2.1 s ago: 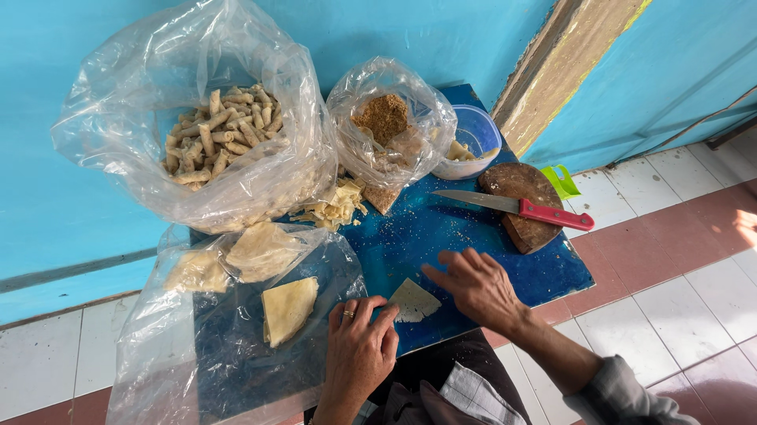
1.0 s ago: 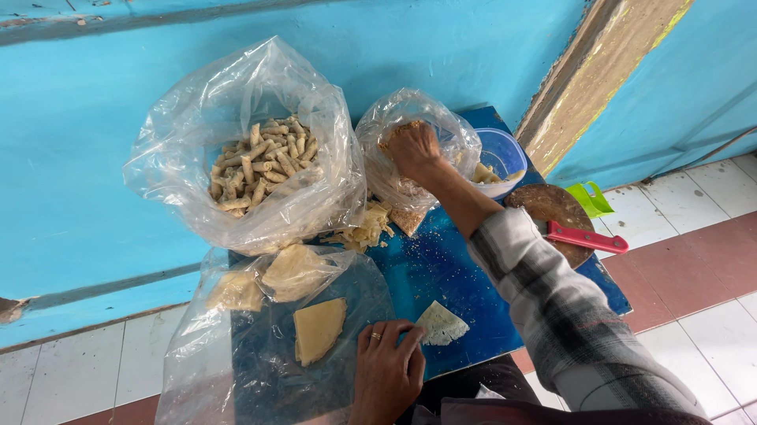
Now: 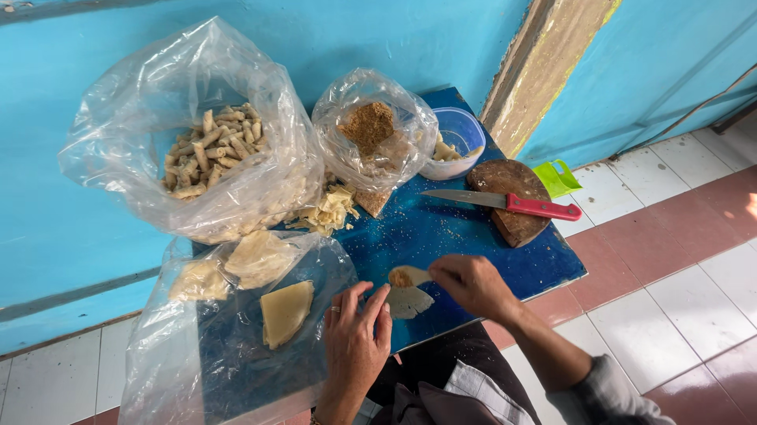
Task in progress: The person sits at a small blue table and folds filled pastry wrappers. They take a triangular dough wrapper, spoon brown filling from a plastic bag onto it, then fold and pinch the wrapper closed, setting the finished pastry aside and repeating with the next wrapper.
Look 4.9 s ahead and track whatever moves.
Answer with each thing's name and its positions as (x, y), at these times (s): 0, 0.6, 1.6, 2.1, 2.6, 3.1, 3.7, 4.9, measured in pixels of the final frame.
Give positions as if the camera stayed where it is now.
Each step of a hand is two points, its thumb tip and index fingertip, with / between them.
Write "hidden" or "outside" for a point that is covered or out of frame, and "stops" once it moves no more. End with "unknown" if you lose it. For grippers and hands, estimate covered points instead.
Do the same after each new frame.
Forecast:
triangular dough wrapper: (409, 302) (405, 302) (409, 304) (403, 303) (401, 303) (398, 297) stops
small plastic spoon: (410, 276) (414, 292) (378, 196) (361, 149) stops
left hand: (386, 309)/(385, 287) (392, 327)/(399, 305) (387, 319)/(381, 311) (383, 314)/(380, 311) (399, 324)/(393, 298) (396, 312)/(395, 306) (394, 305)/(391, 301) (394, 301)/(391, 291)
right hand: (434, 273)/(432, 269) (433, 288)/(431, 283) (370, 146)/(357, 122) (424, 307)/(429, 300) (413, 324)/(415, 306) (406, 308)/(407, 300) (402, 307)/(401, 297) (404, 296)/(405, 291)

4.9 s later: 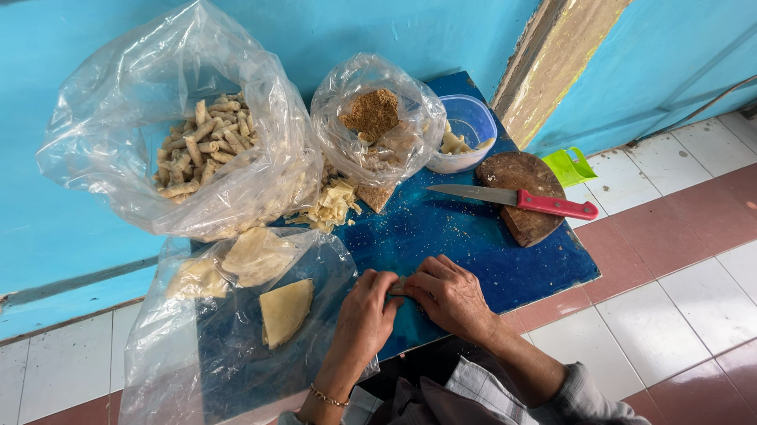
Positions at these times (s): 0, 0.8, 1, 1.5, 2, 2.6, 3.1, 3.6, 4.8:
triangular dough wrapper: (399, 287) (402, 280) (403, 273) (379, 223) (318, 168) (229, 88) stops
triangular dough wrapper: hidden hidden hidden hidden (292, 305) (298, 300) (293, 302) (292, 301) (411, 253)
left hand: (398, 297)/(395, 286) (396, 286)/(395, 278) (396, 281)/(394, 273) (342, 289)/(345, 285) (285, 325)/(272, 315) (292, 305)/(280, 303) (289, 319)/(274, 311) (287, 318)/(274, 314) (338, 312)/(338, 303)
right hand: (408, 292)/(409, 287) (422, 297)/(407, 278) (421, 284)/(407, 264) (393, 234)/(378, 214) (313, 317)/(297, 305) (298, 299)/(300, 293) (300, 311)/(298, 303) (297, 314)/(296, 304) (414, 250)/(413, 245)

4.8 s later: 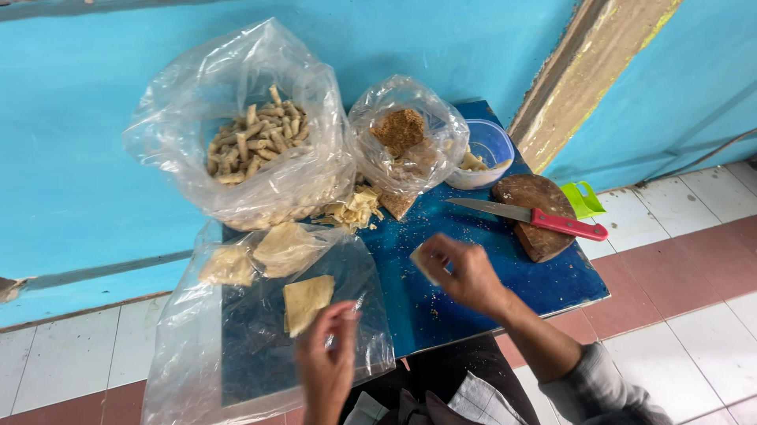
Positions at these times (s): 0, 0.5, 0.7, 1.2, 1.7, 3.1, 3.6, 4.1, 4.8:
triangular dough wrapper: (425, 263) (419, 303) (412, 315) (413, 326) (422, 344) (412, 330) (376, 318) (341, 322) (399, 307)
triangular dough wrapper: hidden hidden hidden hidden hidden (419, 324) (425, 296) (411, 285) (414, 291)
left hand: (351, 314)/(352, 306) (411, 331)/(409, 320) (410, 338)/(410, 328) (418, 347)/(410, 326) (420, 354)/(404, 347) (406, 332)/(401, 321) (347, 334)/(339, 324) (326, 323)/(319, 308) (386, 303)/(387, 283)
right hand: (428, 261)/(427, 256) (425, 332)/(421, 324) (425, 346)/(421, 331) (441, 335)/(424, 335) (429, 342)/(422, 341) (434, 322)/(421, 308) (449, 279)/(444, 272) (407, 306)/(399, 279) (421, 282)/(407, 279)

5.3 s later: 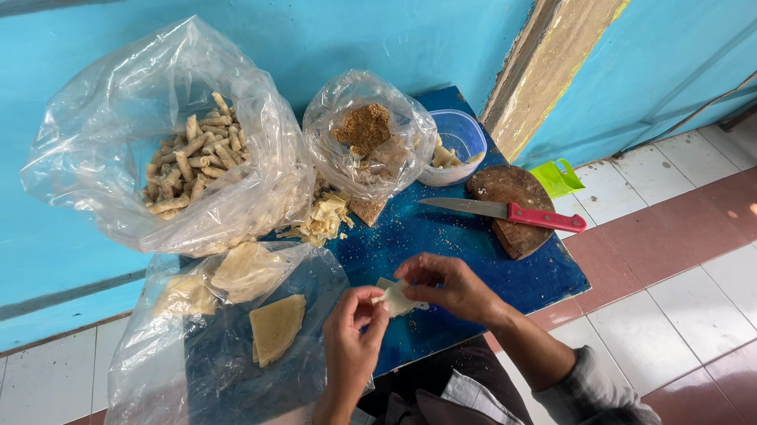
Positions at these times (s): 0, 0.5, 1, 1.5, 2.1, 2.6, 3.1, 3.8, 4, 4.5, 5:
left hand: (388, 306)/(383, 294) (381, 322)/(373, 314) (382, 330)/(374, 309) (373, 328)/(374, 308) (377, 329)/(376, 312) (380, 329)/(378, 309) (384, 330)/(381, 310) (382, 328)/(380, 309) (380, 326)/(380, 305) stops
right hand: (409, 295)/(400, 276) (392, 297)/(385, 283) (397, 288)/(391, 277) (456, 147)/(443, 152) (441, 138)/(438, 123) (414, 298)/(384, 293) (419, 302)/(387, 293) (419, 285)/(382, 277) (432, 253)/(403, 246) (375, 149)/(377, 150) (367, 146)/(368, 153)

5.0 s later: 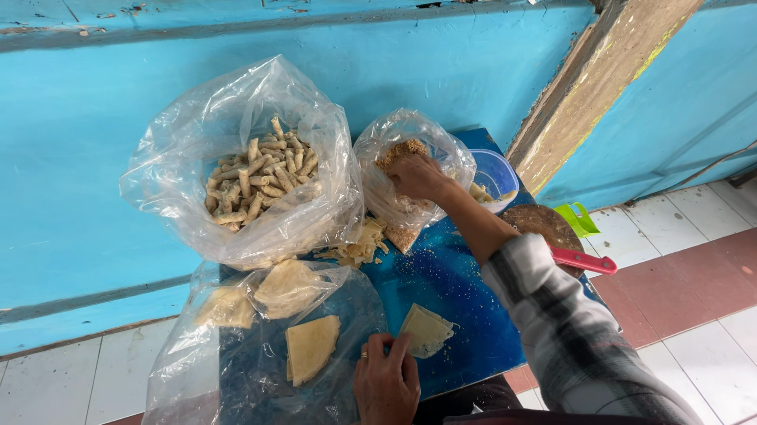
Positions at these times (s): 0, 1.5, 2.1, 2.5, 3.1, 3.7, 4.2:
small plastic spoon: hidden (421, 330) (426, 264) (387, 171) (388, 178) stops
left hand: (405, 354)/(406, 334) (411, 340)/(394, 318) (395, 358)/(386, 351) (403, 352)/(399, 348) (408, 349)/(403, 338) (410, 359)/(407, 342) (410, 346)/(409, 338)
right hand: (395, 177)/(395, 183) (444, 324)/(428, 312) (447, 258)/(439, 253) (404, 194)/(399, 184) (439, 337)/(443, 331) (444, 338)/(448, 331) (427, 357)/(430, 337)

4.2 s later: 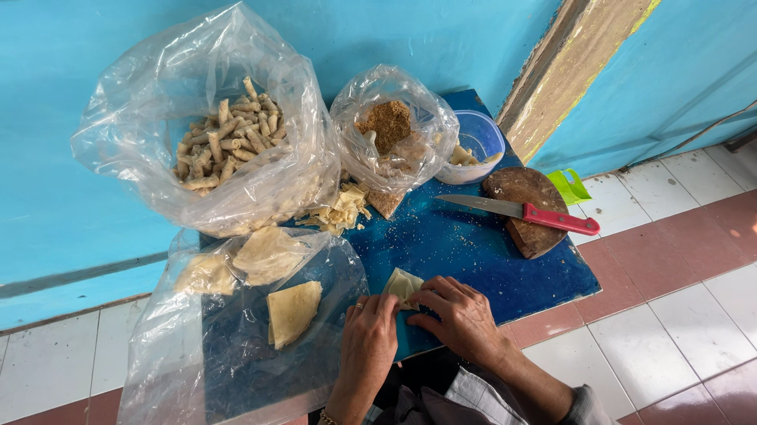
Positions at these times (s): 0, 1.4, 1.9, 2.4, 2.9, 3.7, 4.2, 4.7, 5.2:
triangular dough wrapper: (403, 290) (396, 283) (395, 282) (394, 280) (391, 281) (379, 255) hidden hidden hidden
left hand: (396, 310)/(395, 303) (389, 294)/(387, 292) (387, 294)/(387, 290) (388, 295)/(389, 285) (391, 287)/(387, 277) (371, 271)/(375, 277) (387, 305)/(378, 290) (394, 307)/(385, 306) (395, 308)/(385, 297)
right hand: (412, 320)/(415, 301) (400, 297)/(403, 291) (399, 301)/(403, 292) (402, 292)/(402, 282) (404, 285)/(401, 279) (396, 258)/(386, 249) (399, 103)/(396, 95) (373, 145)/(389, 137) (382, 145)/(381, 148)

